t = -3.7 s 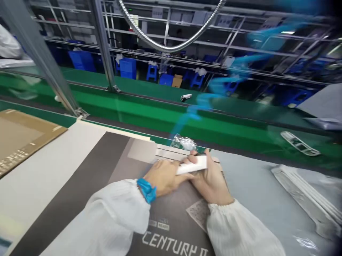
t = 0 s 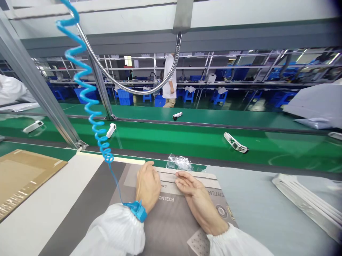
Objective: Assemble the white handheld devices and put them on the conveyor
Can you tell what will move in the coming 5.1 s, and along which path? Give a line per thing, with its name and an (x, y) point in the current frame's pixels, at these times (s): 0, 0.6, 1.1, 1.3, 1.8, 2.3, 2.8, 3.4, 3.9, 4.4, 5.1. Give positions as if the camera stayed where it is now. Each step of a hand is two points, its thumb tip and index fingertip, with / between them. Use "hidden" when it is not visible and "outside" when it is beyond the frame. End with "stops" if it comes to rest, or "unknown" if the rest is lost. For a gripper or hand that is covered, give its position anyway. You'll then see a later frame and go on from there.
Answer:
white handheld device: (235, 144) (235, 144) (235, 144) (235, 144) (208, 142) (175, 164) (170, 178) (159, 170) (155, 161) (158, 161) (161, 160)
white plastic cover: hidden hidden hidden hidden hidden hidden hidden hidden hidden (298, 194) (167, 187)
left hand: (153, 170)/(158, 170) (154, 172)/(161, 178) (153, 175)/(161, 175) (155, 175)/(161, 174) (154, 174)/(161, 173) (168, 172)/(164, 157) (167, 176)/(170, 176) (159, 171)/(161, 174) (151, 161)/(150, 165) (162, 163)/(159, 167) (159, 161)/(160, 157)
right hand: (177, 182)/(179, 173) (177, 183)/(179, 173) (176, 182)/(179, 174) (175, 185)/(177, 176) (210, 145)/(209, 141) (192, 160)/(186, 156) (185, 177)/(184, 183) (172, 164)/(171, 171) (196, 161)/(196, 158) (312, 209)/(316, 212) (177, 189)/(174, 175)

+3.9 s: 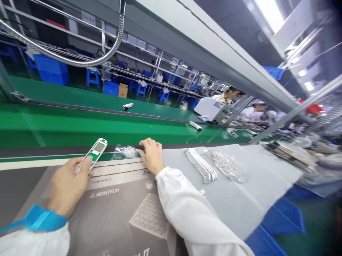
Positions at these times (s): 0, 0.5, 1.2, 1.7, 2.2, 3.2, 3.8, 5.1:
white handheld device: (93, 154) (91, 154) (91, 154) (119, 170) (131, 174) (86, 149) outside outside
white plastic cover: hidden (195, 157) (111, 179) (118, 179) hidden hidden hidden hidden
left hand: (91, 156)/(91, 161) (104, 155)/(102, 161) (100, 153)/(103, 149) (111, 177)/(115, 167) (136, 187)/(130, 176) (88, 147)/(83, 149) (88, 161)/(85, 154) (99, 167)/(97, 160)
right hand: (141, 147)/(142, 145) (199, 164)/(200, 165) (122, 178)/(120, 165) (127, 174)/(127, 158) (146, 150)/(139, 165) (128, 156)/(121, 157) (124, 160)/(120, 158) (116, 171)/(118, 161)

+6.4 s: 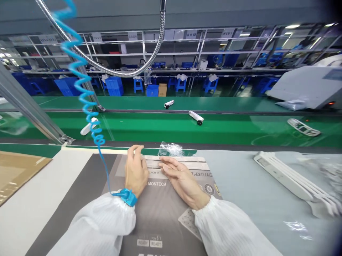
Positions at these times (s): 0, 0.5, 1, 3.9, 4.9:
white handheld device: (196, 117) (186, 117) (181, 124) (156, 153) (176, 160)
white plastic cover: hidden hidden hidden (229, 164) (176, 164)
left hand: (142, 159)/(145, 147) (144, 159)/(147, 153) (147, 159)/(149, 153) (160, 157)/(156, 155) (171, 171)/(172, 159)
right hand: (163, 168)/(163, 159) (193, 126)/(191, 122) (182, 129)/(181, 129) (225, 160)/(223, 161) (196, 146)/(176, 149)

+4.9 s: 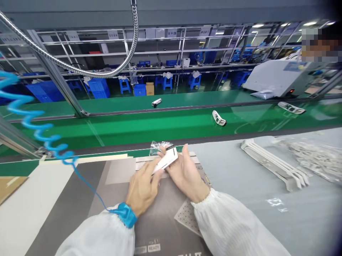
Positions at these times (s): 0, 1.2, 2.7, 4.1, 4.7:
white handheld device: (166, 159) (149, 166) (30, 137) stops
white handheld device: (219, 118) (219, 118) (183, 122) (122, 154) (118, 158)
white plastic cover: hidden hidden hidden (259, 162) (232, 155)
left hand: (162, 170)/(163, 158) (163, 168)/(160, 154) (139, 164)/(141, 159) (133, 154)/(135, 161) (137, 153)/(138, 155)
right hand: (184, 142)/(166, 147) (164, 153)/(155, 158) (184, 126)/(185, 123) (202, 147)/(201, 145) (245, 160)/(241, 157)

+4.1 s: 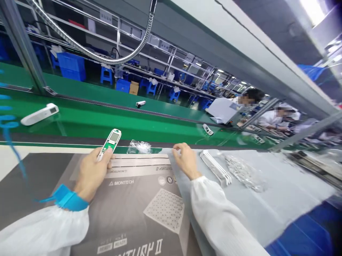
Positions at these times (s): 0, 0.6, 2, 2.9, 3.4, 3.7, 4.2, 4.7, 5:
white handheld device: (110, 144) (110, 147) (152, 168) (122, 159) (82, 116) (73, 115) stops
white plastic cover: (209, 166) (194, 160) hidden hidden hidden hidden hidden hidden hidden
left hand: (112, 149)/(112, 156) (120, 147)/(118, 150) (148, 182)/(143, 168) (122, 160)/(118, 158) (82, 132)/(81, 122) (109, 154)/(109, 144) (118, 160)/(119, 153) (117, 160)/(119, 149) (118, 160)/(119, 150)
right hand: (174, 150)/(174, 149) (202, 164)/(199, 162) (157, 149)/(152, 159) (145, 150)/(138, 152) (140, 153)/(136, 152) (138, 157)/(137, 153) (133, 166)/(136, 155) stops

